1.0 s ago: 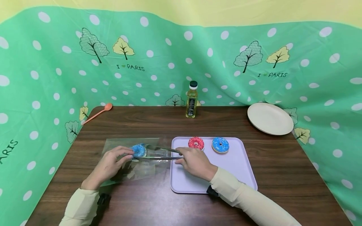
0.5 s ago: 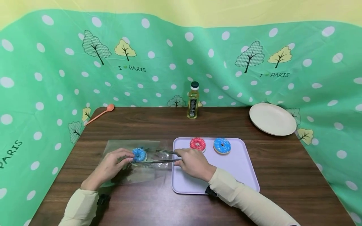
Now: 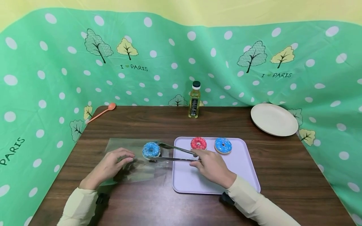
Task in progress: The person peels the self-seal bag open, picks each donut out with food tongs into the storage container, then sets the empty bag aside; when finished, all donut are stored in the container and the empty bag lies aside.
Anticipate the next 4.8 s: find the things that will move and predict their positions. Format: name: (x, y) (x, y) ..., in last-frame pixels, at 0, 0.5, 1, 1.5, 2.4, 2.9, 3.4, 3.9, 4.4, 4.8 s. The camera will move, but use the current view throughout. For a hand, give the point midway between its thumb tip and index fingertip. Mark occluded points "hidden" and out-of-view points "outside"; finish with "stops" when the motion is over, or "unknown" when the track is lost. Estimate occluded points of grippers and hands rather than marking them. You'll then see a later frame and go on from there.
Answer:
metal food tongs: (178, 154) (194, 158) (207, 162) (224, 167) (253, 171) (261, 173) (266, 175) (262, 165) (239, 156) (217, 155)
blue donut with dark and white sprinkles: (151, 151) (167, 151) (179, 154) (193, 159) (219, 166) (226, 168) stops
right hand: (196, 159) (213, 164) (227, 169) (245, 174) (276, 176) (287, 178) (291, 181) (285, 171) (258, 161) (237, 160)

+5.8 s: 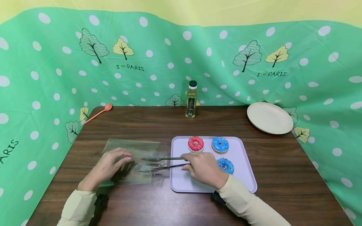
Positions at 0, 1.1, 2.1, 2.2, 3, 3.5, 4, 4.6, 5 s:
metal food tongs: (169, 163) (145, 163) (142, 164) (145, 164) (135, 162) (149, 162) (154, 162) (165, 161) (182, 162)
blue donut with light sprinkles: hidden hidden (115, 172) (115, 172) (120, 169) (123, 167) (128, 165) (139, 161) (156, 159)
right hand: (186, 163) (160, 165) (158, 164) (162, 164) (151, 165) (166, 163) (171, 162) (185, 163) (203, 166)

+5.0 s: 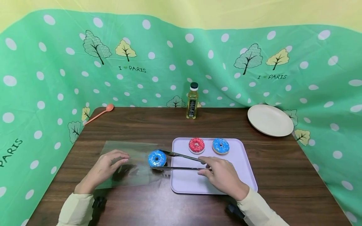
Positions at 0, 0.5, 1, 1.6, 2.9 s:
metal food tongs: (183, 163) (198, 165) (211, 167) (223, 170) (261, 157)
blue donut with light sprinkles: (157, 159) (171, 160) (183, 162) (194, 166) (196, 167)
left hand: (133, 160) (133, 160) (133, 160) (133, 161) (141, 163)
right hand: (203, 167) (218, 170) (232, 172) (244, 176) (275, 167)

